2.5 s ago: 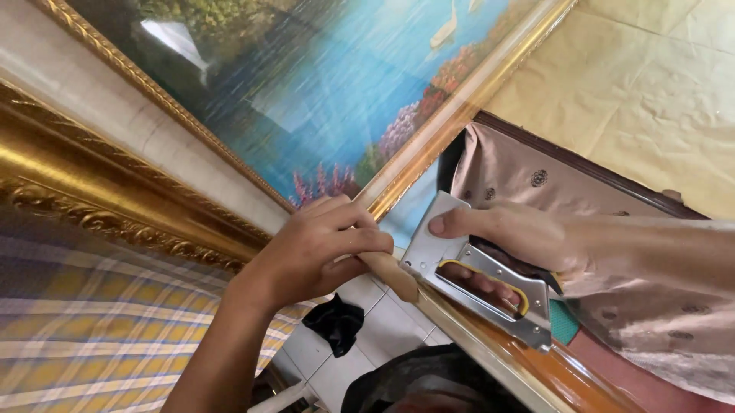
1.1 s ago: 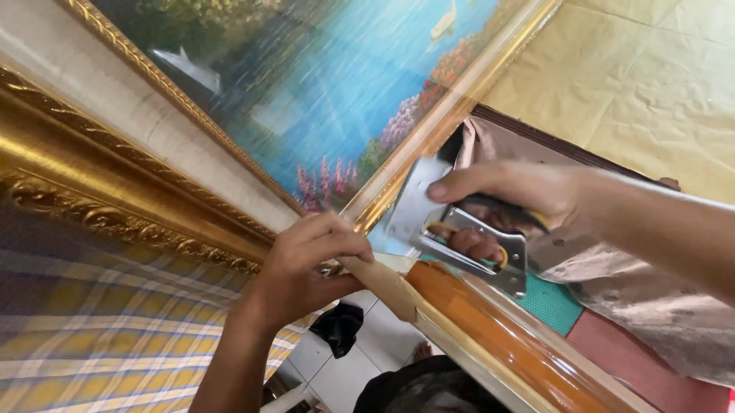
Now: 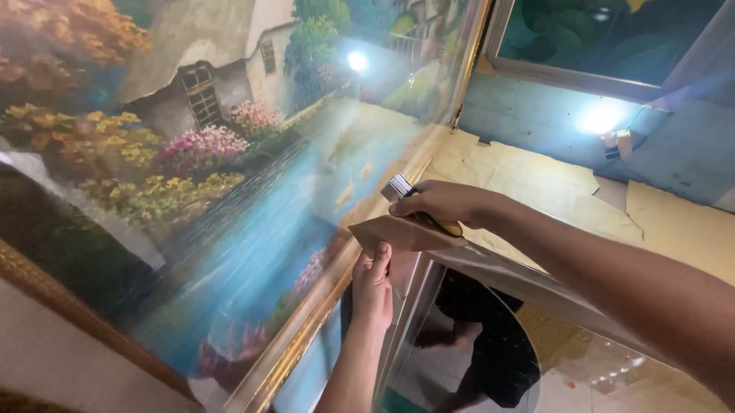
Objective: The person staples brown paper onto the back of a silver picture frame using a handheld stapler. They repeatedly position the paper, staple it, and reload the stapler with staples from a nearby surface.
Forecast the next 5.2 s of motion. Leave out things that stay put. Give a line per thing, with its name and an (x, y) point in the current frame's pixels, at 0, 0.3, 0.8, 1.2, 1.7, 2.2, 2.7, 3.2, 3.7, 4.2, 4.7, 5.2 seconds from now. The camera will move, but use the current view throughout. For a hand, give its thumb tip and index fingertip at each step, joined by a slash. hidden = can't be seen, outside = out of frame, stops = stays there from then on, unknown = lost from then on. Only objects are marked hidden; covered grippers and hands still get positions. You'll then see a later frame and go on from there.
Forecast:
metal staple gun: (416, 204) (421, 187) (442, 168) (438, 169) (435, 197) (422, 343) outside (339, 382) outside outside (367, 284) (490, 191)
silver picture frame with glass: (505, 338) (508, 306) (511, 302) (512, 312) (499, 363) outside outside outside outside outside outside (560, 342)
brown paper corner piece: (396, 235) (407, 216) (426, 214) (434, 220) (404, 279) (353, 373) outside outside outside outside (327, 391) (415, 211)
left hand: (389, 236)/(388, 229) (390, 212)/(397, 210) (417, 218)/(411, 201) (395, 211)/(416, 217) (349, 248)/(390, 269) (281, 336)/(343, 351) outside outside outside outside (254, 348)/(315, 368) (385, 183)/(395, 198)
right hand: (390, 213)/(402, 219) (404, 196)/(409, 203) (425, 167)/(432, 177) (422, 167)/(432, 170) (449, 170)/(422, 190) (397, 296)/(403, 360) (336, 387)/outside (354, 370)/(348, 369) outside outside (391, 303)/(382, 302) (496, 213)/(508, 197)

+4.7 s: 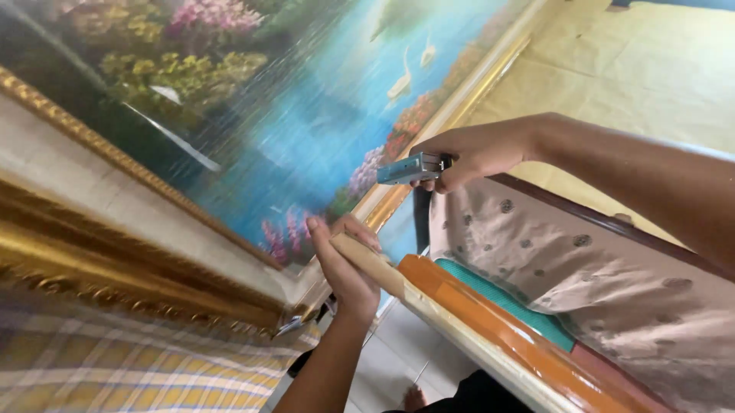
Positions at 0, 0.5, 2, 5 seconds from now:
metal staple gun: (413, 170) (585, 53) outside outside
silver picture frame with glass: (505, 344) (663, 247) (578, 215) (578, 215)
brown paper corner piece: (370, 264) (483, 96) (518, 62) (518, 62)
left hand: (306, 224)/(363, 246) (449, 62)/(464, 81) outside outside
right hand: (437, 189)/(431, 189) (590, 81)/(617, 58) outside outside

